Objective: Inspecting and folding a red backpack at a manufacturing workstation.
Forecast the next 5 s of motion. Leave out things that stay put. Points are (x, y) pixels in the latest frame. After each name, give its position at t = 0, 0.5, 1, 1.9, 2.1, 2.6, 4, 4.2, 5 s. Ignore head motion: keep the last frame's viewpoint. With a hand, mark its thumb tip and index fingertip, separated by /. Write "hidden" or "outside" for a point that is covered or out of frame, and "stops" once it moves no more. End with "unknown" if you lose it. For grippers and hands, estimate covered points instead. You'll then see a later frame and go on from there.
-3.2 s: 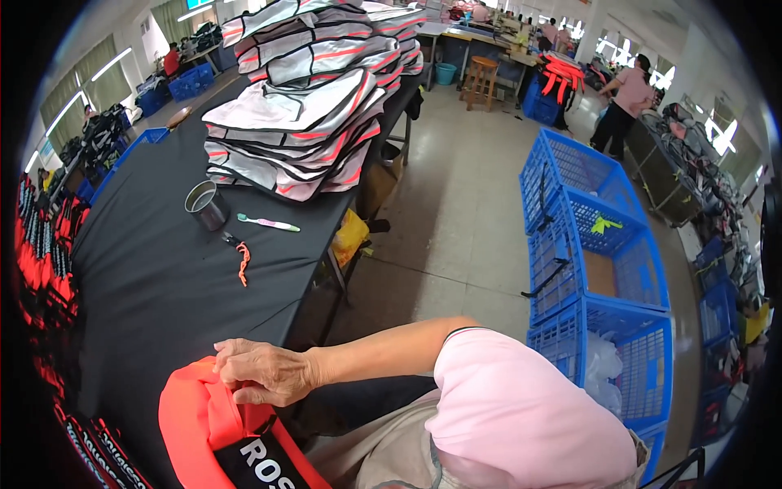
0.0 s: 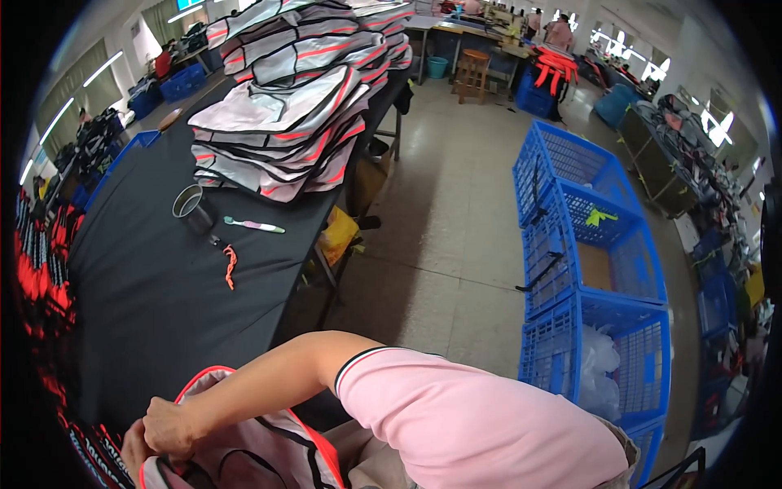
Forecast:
red Rossignol backpack: (244, 446) (269, 460) outside outside outside (293, 485) (274, 477) (262, 473) (251, 440)
right hand: (179, 456)/(172, 440) (250, 450)/(229, 438) (258, 429)/(254, 419) (312, 436)/(296, 426) (297, 436)/(284, 428) (219, 425)/(212, 423) (209, 407)/(202, 404) (187, 429)/(186, 423) (222, 389)/(222, 378)

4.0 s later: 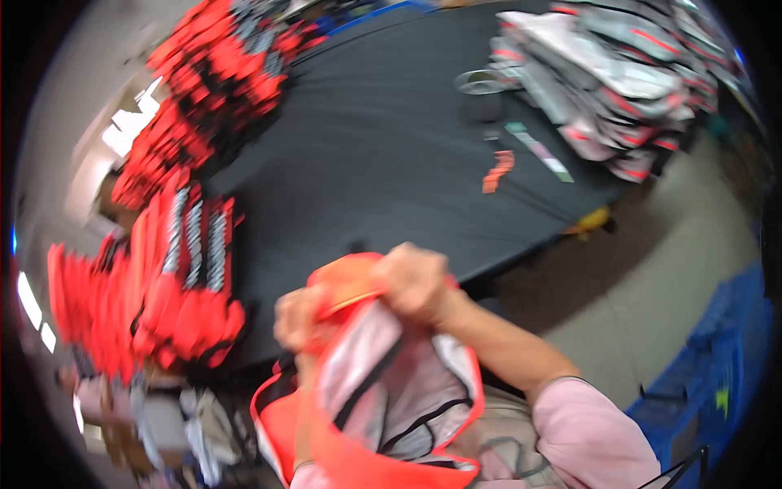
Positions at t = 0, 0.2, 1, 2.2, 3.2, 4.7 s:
red Rossignol backpack: (379, 379) (351, 351) (376, 323) (375, 347) (399, 380) (394, 383)
left hand: (365, 289)/(350, 272) (220, 334)/(212, 325) (329, 243)/(329, 232) (406, 298)/(398, 271) (447, 321)/(459, 310) (415, 332)/(424, 333)
right hand: (379, 280)/(378, 274) (336, 281)/(341, 276) (395, 267)/(403, 258) (406, 240)/(411, 247) (469, 343)/(459, 339) (435, 300)/(440, 326)

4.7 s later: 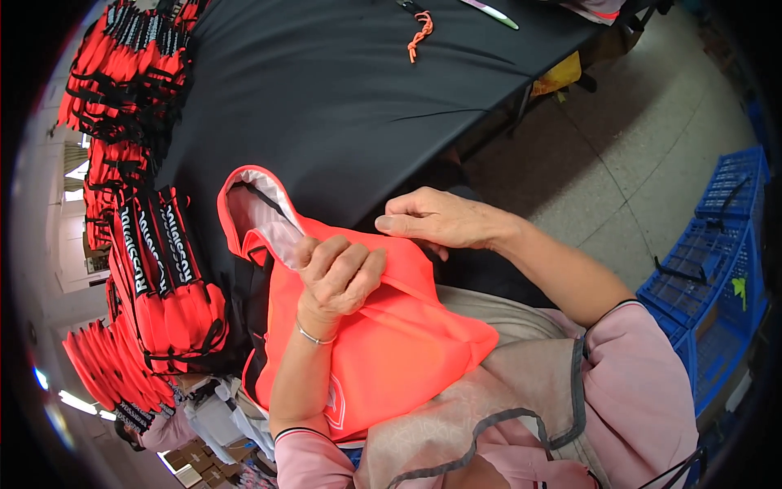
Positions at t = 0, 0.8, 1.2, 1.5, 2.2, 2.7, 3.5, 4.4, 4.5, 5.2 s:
red Rossignol backpack: (360, 324) (344, 321) (347, 320) (347, 318) (339, 321) (330, 318) (299, 264) (309, 276) (297, 289) (306, 357)
left hand: (372, 254)/(378, 255) (381, 271)/(369, 264) (370, 271)/(379, 267) (357, 274)/(364, 262) (347, 273)/(353, 254) (357, 262)/(345, 249) (167, 198)/(159, 179) (227, 194)/(230, 179) (217, 206)/(220, 183) (284, 332)/(285, 316)
right hand: (382, 210)/(401, 237) (350, 219)/(375, 244) (349, 242)/(387, 256) (345, 230)/(386, 248) (333, 242)/(378, 253) (337, 214)/(367, 238) (317, 107)/(354, 119) (242, 172)/(235, 169) (236, 179)/(228, 178) (317, 317)/(280, 313)

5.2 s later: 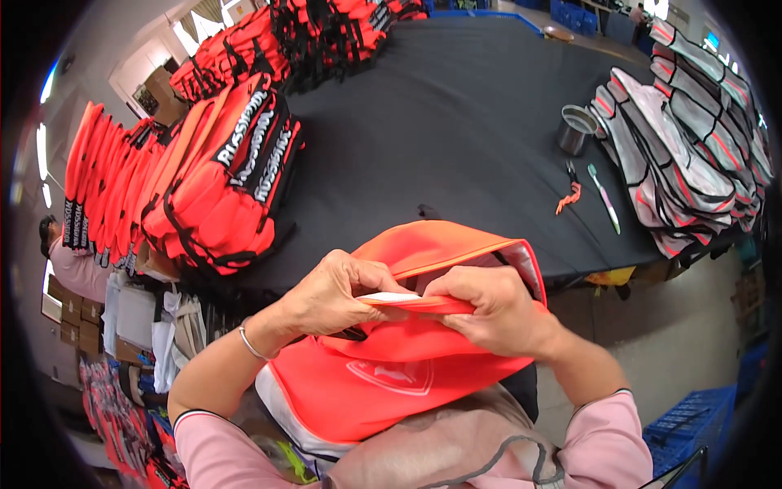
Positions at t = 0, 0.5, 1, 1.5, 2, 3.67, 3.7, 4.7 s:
red Rossignol backpack: (403, 342) (401, 348) (395, 348) (399, 306) (387, 284) (406, 294) stops
left hand: (403, 312)/(408, 302) (398, 353)/(409, 332) (397, 356)/(397, 351) (297, 170)/(311, 190) (333, 122)/(339, 141) (384, 221)/(380, 190) (384, 221)/(380, 191) (376, 204)/(378, 186)
right hand: (440, 319)/(427, 296) (439, 264)/(444, 289) (428, 268)/(456, 286) (459, 217)/(449, 240) (471, 231)/(457, 253) (506, 283)/(490, 260) (506, 285)/(485, 258) (470, 287)/(433, 280)

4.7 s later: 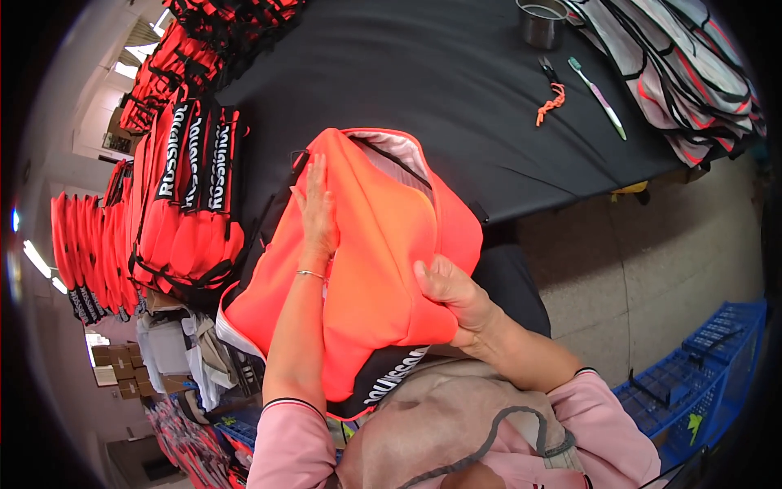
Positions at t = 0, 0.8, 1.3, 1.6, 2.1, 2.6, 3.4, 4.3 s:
red Rossignol backpack: (360, 269) (367, 268) (353, 264) (327, 263) (344, 177) (342, 189) (305, 179) (298, 142)
left hand: (314, 179)/(317, 155) (336, 183)/(317, 154) (303, 174)/(300, 152) (222, 260)/(220, 245) (256, 237)/(250, 223) (405, 308)/(397, 254) (280, 224)/(289, 207) (225, 191)/(199, 223)
right hand: (415, 265)/(375, 261) (479, 245)/(432, 211) (482, 166)/(441, 166) (422, 12)/(376, 28) outside (446, 287)/(430, 254) (353, 254)/(343, 216) (291, 88)/(285, 108)

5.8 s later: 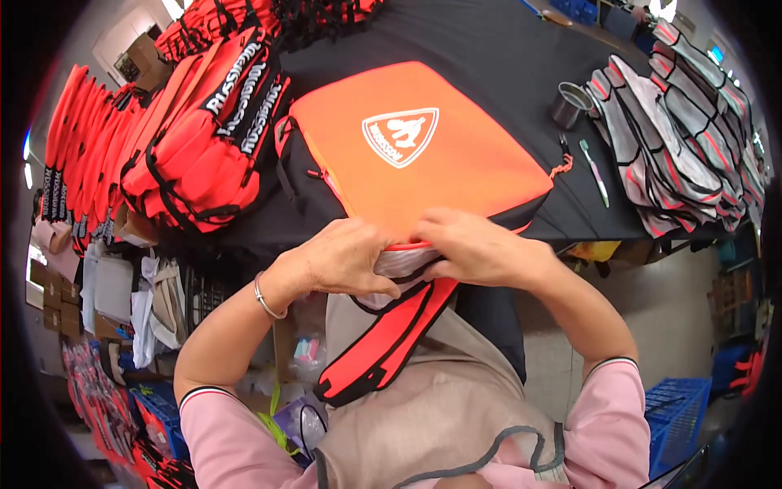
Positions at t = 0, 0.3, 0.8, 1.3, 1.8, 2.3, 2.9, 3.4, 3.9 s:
red Rossignol backpack: (415, 177) (402, 190) (392, 169) (385, 156) (419, 167) (422, 164) (417, 158) (386, 169) (387, 154)
left hand: (394, 287)/(407, 253) (375, 302)/(376, 276) (352, 222)/(357, 207) (366, 95)/(368, 106) (412, 142)/(408, 139) (399, 107)/(376, 52) (247, 41)/(228, 2) (89, 72)/(99, 29) (301, 50)/(313, 37)
right hand: (433, 272)/(416, 239) (405, 288)/(398, 269) (410, 215)/(409, 214) (463, 122)/(456, 86) (463, 77)/(481, 85) (465, 91)/(485, 95) (558, 142)/(565, 88) (637, 45)/outside (518, 20)/(509, 36)

